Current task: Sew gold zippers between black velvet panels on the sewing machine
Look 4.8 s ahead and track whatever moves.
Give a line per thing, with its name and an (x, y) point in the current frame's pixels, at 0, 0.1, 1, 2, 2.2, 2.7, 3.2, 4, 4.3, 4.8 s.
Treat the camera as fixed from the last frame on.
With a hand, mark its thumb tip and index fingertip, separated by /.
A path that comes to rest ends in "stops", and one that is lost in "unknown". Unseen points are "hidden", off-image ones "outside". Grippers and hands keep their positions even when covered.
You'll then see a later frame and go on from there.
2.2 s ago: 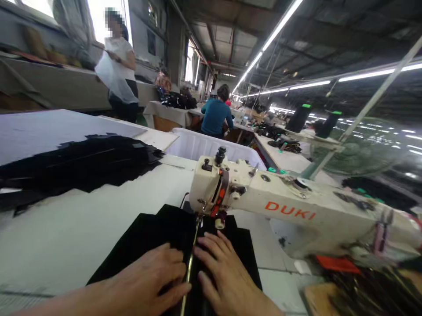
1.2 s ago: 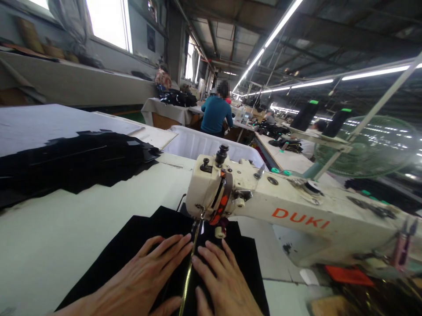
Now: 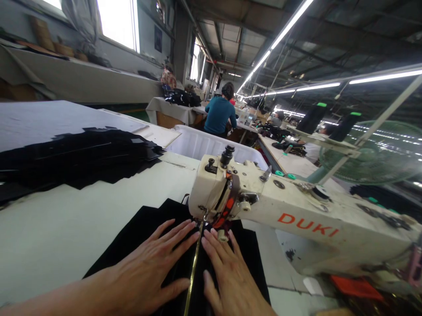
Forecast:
plain black velvet panel: (150, 246) (150, 246) (125, 285) (128, 280) (125, 281) (121, 288) (128, 282) (127, 279) (125, 290) (128, 286)
black velvet panel with attached gold zipper: (231, 265) (230, 265) (233, 297) (234, 296) (234, 295) (231, 311) (235, 309) (231, 304) (232, 306) (232, 308)
left hand: (185, 280)/(201, 236) (185, 281)/(201, 235) outside/(167, 312) outside/(164, 311) outside outside outside outside outside outside
right hand: (209, 272)/(200, 241) (208, 271)/(200, 240) outside/(184, 315) outside outside outside outside outside outside outside

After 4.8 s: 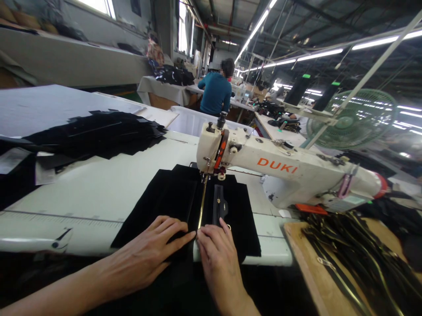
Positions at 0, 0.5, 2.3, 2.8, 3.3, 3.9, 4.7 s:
plain black velvet panel: (164, 207) (165, 208) hidden (173, 182) (177, 173) stops
black velvet panel with attached gold zipper: (228, 214) (228, 215) (226, 201) (228, 193) (228, 187) stops
right hand: (204, 241)/(194, 233) (204, 240)/(197, 229) (201, 216)/(199, 222) (203, 202)/(199, 203) (207, 191)/(203, 187) (209, 181)/(210, 183) (205, 189)/(203, 188)

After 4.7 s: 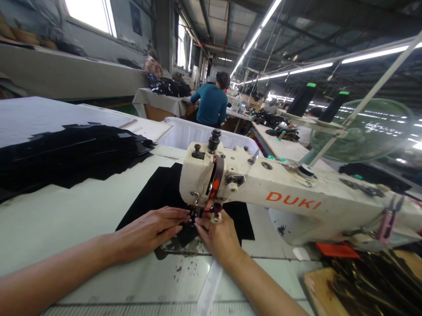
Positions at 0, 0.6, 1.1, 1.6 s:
left hand: (181, 228)/(192, 221) (181, 240)/(197, 222) (182, 234)/(196, 217) (180, 227)/(190, 218)

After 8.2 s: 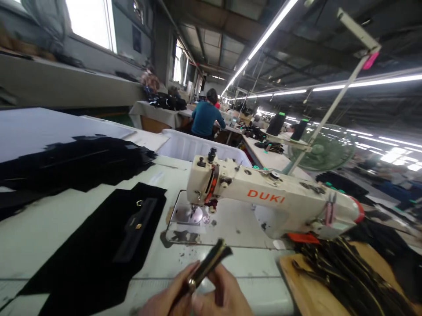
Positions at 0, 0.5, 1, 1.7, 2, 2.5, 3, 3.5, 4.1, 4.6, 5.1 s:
gold zipper on black tape: (193, 283) (185, 274) (192, 260) (194, 253) (189, 252) (190, 251) (190, 249) (191, 248) (191, 248) (193, 260) (196, 258)
black velvet panel with leather trim and gold ring: (105, 250) (105, 250) (105, 250) (152, 252) (152, 250) (156, 246) (158, 243) (159, 241) (159, 241) (153, 254) (152, 237)
right hand: (191, 305)/(192, 276) (187, 246)/(187, 254) (195, 234)/(199, 214) (196, 246)/(190, 230) (192, 249)/(191, 233) (194, 248)/(192, 232) (194, 237)/(193, 221) (194, 232)/(192, 216) (197, 229)/(192, 217) (203, 237)/(194, 222) (208, 283)/(199, 274)

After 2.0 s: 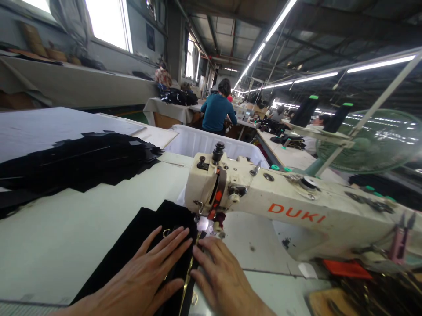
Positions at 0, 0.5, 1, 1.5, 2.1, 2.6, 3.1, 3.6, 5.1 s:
gold zipper on black tape: (189, 276) (189, 275) (191, 269) (192, 266) (193, 266) (193, 286) (194, 293) (189, 302) (195, 273)
black velvet panel with leather trim and gold ring: (145, 268) (149, 264) (152, 260) (153, 259) (154, 257) (144, 277) (140, 259) (130, 284) (143, 266)
left hand: (177, 283)/(192, 246) (178, 277)/(195, 238) (177, 276)/(196, 236) (181, 269)/(198, 233) (179, 265)/(198, 230) (179, 298)/(196, 246) (139, 292)/(154, 284) outside/(175, 314) outside/(193, 311)
right hand: (193, 271)/(192, 249) (195, 272)/(193, 249) (197, 252)/(195, 233) (198, 245)/(196, 225) (201, 241)/(196, 226) (207, 256)/(197, 235) outside outside (208, 250)/(192, 235)

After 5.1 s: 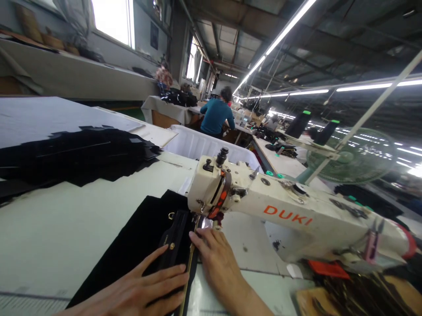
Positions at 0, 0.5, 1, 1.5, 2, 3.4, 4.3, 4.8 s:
gold zipper on black tape: (190, 270) (190, 258) (191, 254) (190, 252) (191, 244) (195, 228) (193, 228) hidden
black velvet panel with leather trim and gold ring: (142, 262) (152, 243) (151, 243) (147, 245) (152, 242) (165, 210) (169, 206) hidden
left hand: (152, 313)/(190, 303) outside/(197, 262) outside/(197, 266) outside/(201, 269) (170, 312)/(199, 269) (178, 268)/(197, 237) (180, 219)/(192, 204) (124, 165)/(125, 159)
right hand: (203, 249)/(189, 234) (205, 237)/(201, 231) (203, 232)/(202, 226) (206, 224)/(206, 224) (207, 211)/(207, 206) (202, 252)/(190, 240) (209, 245)/(194, 234) unknown

